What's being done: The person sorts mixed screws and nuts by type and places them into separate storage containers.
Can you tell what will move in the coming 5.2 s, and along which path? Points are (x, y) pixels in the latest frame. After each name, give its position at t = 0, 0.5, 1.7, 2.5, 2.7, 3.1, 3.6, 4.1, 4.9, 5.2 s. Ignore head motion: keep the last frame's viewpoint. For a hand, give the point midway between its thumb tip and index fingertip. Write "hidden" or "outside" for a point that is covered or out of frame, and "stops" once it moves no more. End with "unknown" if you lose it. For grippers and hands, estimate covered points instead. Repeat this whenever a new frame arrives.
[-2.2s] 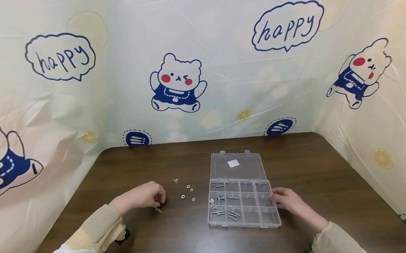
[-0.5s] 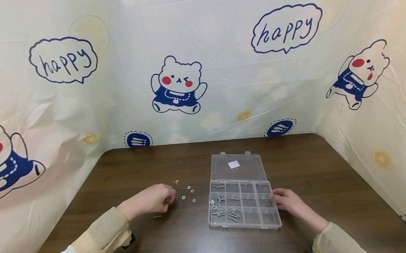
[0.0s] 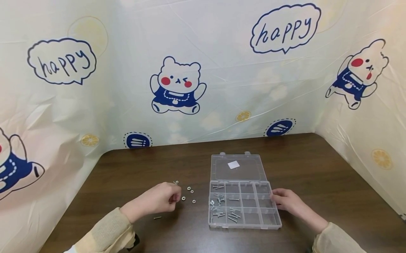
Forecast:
silver screw: (177, 203) (187, 199) hidden (231, 197) (234, 202) stops
left hand: (168, 202) (179, 201) (211, 193) (226, 196) (223, 195) (209, 196) (186, 185) (175, 183) (170, 184) (169, 184)

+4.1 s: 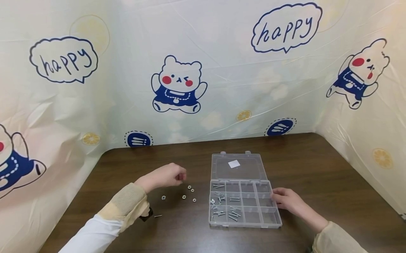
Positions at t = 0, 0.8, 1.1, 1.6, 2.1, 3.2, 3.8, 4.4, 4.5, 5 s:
silver screw: hidden hidden hidden (176, 184) (177, 181) (206, 177) (224, 180) hidden hidden hidden
left hand: (176, 182) (171, 183) (170, 183) (168, 185) (168, 183) (198, 177) (218, 180) (224, 180) (223, 180) (208, 186)

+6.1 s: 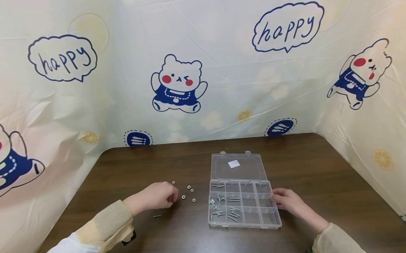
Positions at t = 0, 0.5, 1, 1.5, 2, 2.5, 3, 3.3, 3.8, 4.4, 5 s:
silver screw: (157, 216) (157, 215) (158, 215) (170, 213) (183, 207) (202, 196) (220, 184) (225, 182) hidden hidden hidden
left hand: (165, 203) (155, 212) (150, 216) (159, 213) (172, 207) (194, 196) (212, 185) (220, 183) (222, 180) (204, 187) (190, 198)

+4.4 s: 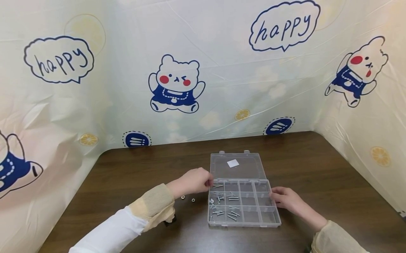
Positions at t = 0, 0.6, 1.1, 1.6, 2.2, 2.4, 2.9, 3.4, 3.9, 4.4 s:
silver nut: (193, 200) (194, 200) (194, 201) (196, 202) (208, 183) (214, 180) (230, 175) (243, 180) (246, 183) (251, 196)
left hand: (203, 187) (189, 199) (186, 202) (187, 203) (201, 185) (208, 181) (224, 176) (238, 183) (239, 183) (224, 183)

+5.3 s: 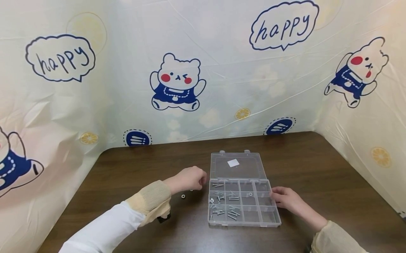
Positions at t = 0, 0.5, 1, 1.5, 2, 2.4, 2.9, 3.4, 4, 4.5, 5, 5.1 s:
silver nut: (191, 190) (192, 190) (193, 190) (200, 184) (213, 178) (226, 176) (239, 178) (244, 180) (249, 186) stops
left hand: (194, 186) (187, 189) (186, 192) (194, 185) (208, 180) (220, 178) (234, 180) (238, 181) (222, 183) (207, 183) (194, 183) (191, 183)

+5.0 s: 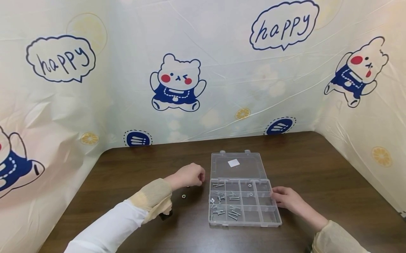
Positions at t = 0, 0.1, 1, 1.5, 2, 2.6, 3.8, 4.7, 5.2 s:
silver nut: (188, 186) (189, 186) (190, 187) (193, 183) (205, 179) (227, 177) (248, 188) stops
left hand: (195, 183) (192, 183) (185, 187) (188, 185) (199, 181) (221, 179) (223, 178) (193, 184) (183, 195)

